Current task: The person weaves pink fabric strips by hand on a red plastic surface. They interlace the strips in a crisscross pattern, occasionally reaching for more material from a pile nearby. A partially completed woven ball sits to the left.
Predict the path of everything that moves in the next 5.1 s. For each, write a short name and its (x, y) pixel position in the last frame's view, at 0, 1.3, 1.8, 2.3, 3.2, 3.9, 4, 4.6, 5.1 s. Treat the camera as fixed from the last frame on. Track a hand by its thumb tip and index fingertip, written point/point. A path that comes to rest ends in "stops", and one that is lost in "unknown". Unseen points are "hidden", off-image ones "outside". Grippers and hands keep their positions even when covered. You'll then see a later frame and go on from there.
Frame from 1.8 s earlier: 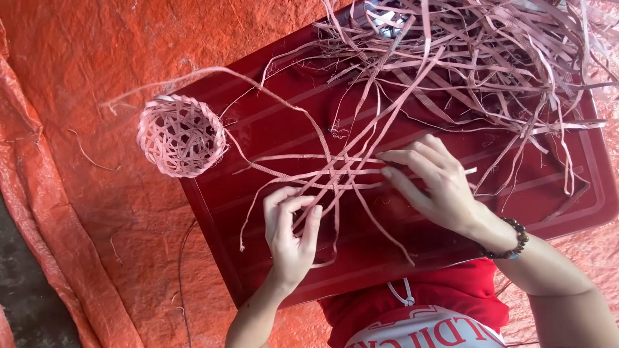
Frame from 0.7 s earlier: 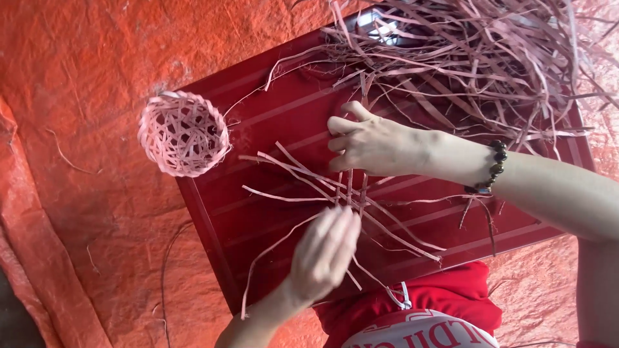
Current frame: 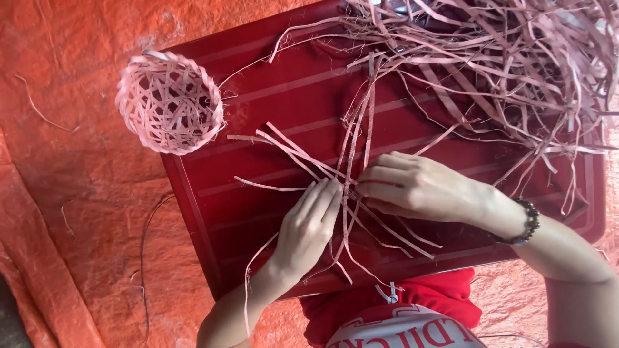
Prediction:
left hand: (335, 202)/(340, 193) (328, 203)/(340, 199) (334, 200)/(336, 187) (326, 200)/(339, 187) (355, 211)/(344, 187) (351, 200)/(344, 189) (351, 199)/(346, 189) (349, 199)/(345, 190) (354, 204)/(342, 185)
right hand: (364, 200)/(363, 192) (365, 198)/(360, 196) (362, 192)/(359, 179) (363, 190)/(358, 181) (361, 191)/(357, 182) (364, 188)/(365, 178) (363, 187)/(365, 177) (363, 185)/(359, 177) (364, 186)/(363, 181)

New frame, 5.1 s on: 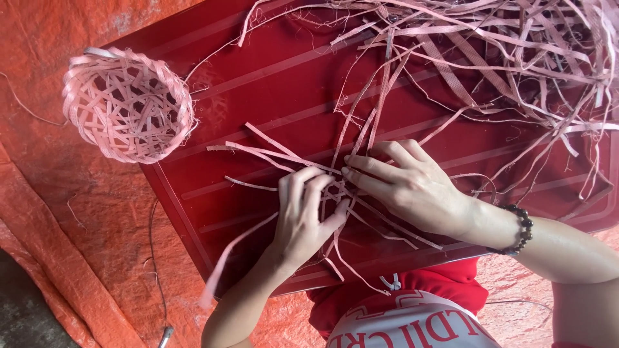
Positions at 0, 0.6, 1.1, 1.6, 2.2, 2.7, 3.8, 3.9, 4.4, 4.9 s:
woven lattice of pink strips: (338, 190) (334, 189) (334, 189) (335, 190) (344, 187) (350, 186) (352, 182) (351, 183) stops
left hand: (348, 201)/(333, 181) (330, 200)/(323, 185) (330, 197)/(325, 186) (329, 198)/(323, 188) (336, 198)/(337, 187) (334, 196)/(340, 187) (322, 203)/(343, 181) (316, 203)/(343, 181) (312, 203)/(344, 183) (328, 198)/(337, 182)
right hand: (356, 186)/(355, 179) (357, 187)/(359, 175) (353, 185)/(355, 174) (355, 184)/(358, 176) (360, 184)/(358, 178) (372, 178)/(364, 178) (372, 175)/(380, 171) (373, 175)/(378, 172) (376, 176)/(378, 176) (373, 171)/(373, 170)

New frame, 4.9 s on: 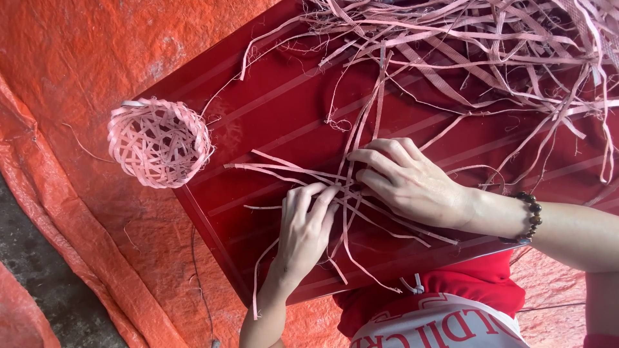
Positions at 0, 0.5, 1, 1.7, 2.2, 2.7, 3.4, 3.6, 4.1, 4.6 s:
woven lattice of pink strips: (345, 190) (346, 190) (347, 191) (343, 191) (343, 192) (340, 192) (335, 194) (338, 192) (340, 195) (341, 203)
left hand: (333, 206)/(338, 191) (329, 206)/(340, 194) (333, 204)/(339, 195) (324, 211)/(340, 190) (323, 211)/(340, 191) (337, 203)/(332, 185) (308, 200)/(284, 172) (313, 221)/(293, 174) (304, 218)/(298, 170) (324, 219)/(321, 185)
right hand: (364, 178)/(366, 177) (363, 179)/(367, 179) (363, 178)/(370, 181) (360, 183)/(355, 185) (356, 188)/(354, 187) (357, 183)/(353, 180) (357, 185)/(349, 177) (367, 187)/(346, 172) (364, 200)/(344, 183) (364, 203)/(336, 184)

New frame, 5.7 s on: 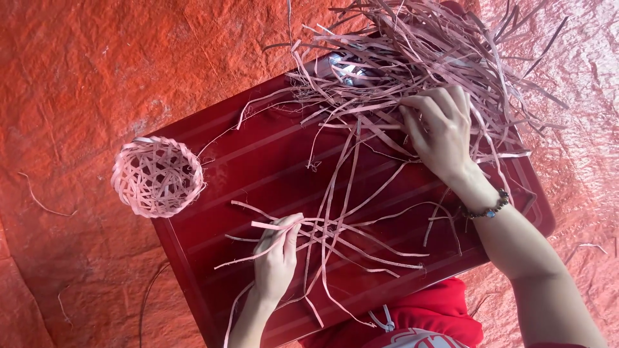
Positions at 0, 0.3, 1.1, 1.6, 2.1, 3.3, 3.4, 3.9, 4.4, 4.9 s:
single pink strip: hidden hidden hidden hidden hidden hidden hidden (580, 55) (480, 68) (443, 70)
left hand: (297, 230)/(301, 217) (300, 231)/(303, 218) (301, 233)/(304, 219) (301, 231)/(303, 218) (307, 234)/(312, 223) stops
right hand: (403, 106)/(403, 100) (410, 110)/(408, 104) (420, 103)/(423, 100) (447, 110)/(440, 115) (353, 212)/(338, 206) (396, 139)/(382, 152) (430, 108)/(423, 123) (557, 60)/(564, 54) (470, 74)/(472, 65) (429, 90)/(428, 72)

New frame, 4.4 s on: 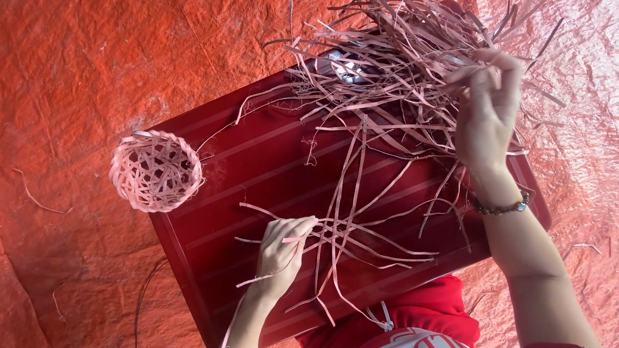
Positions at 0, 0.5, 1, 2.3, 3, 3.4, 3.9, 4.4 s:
single pink strip: (486, 64) (450, 66) (447, 65) hidden hidden hidden hidden hidden
single pink strip: hidden hidden hidden hidden (499, 78) (539, 54) (432, 97) (411, 108)
right hand: (476, 70)/(478, 61) (435, 86)/(434, 68) (434, 88)/(436, 67) (404, 104)/(407, 88) (506, 90)/(492, 88) (514, 71)/(533, 42) (426, 108)/(430, 99) (412, 114)/(413, 110)

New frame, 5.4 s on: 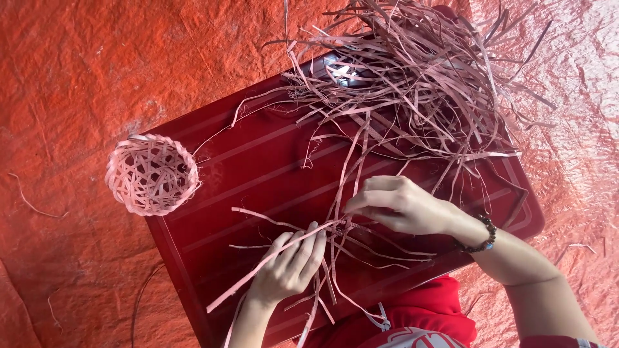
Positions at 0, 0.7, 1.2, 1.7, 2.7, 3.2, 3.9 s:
left hand: (315, 241)/(323, 234) (316, 241)/(325, 232) (297, 230)/(308, 217) (300, 226)/(309, 216) (303, 216)/(284, 199) (267, 224)/(273, 219) (326, 241)/(306, 221)
right hand: (361, 213)/(346, 211) (355, 212)/(340, 204) (360, 201)/(341, 197) (357, 203)/(346, 203) (356, 199)/(356, 198) (356, 196)/(357, 196) (362, 198)/(357, 197)

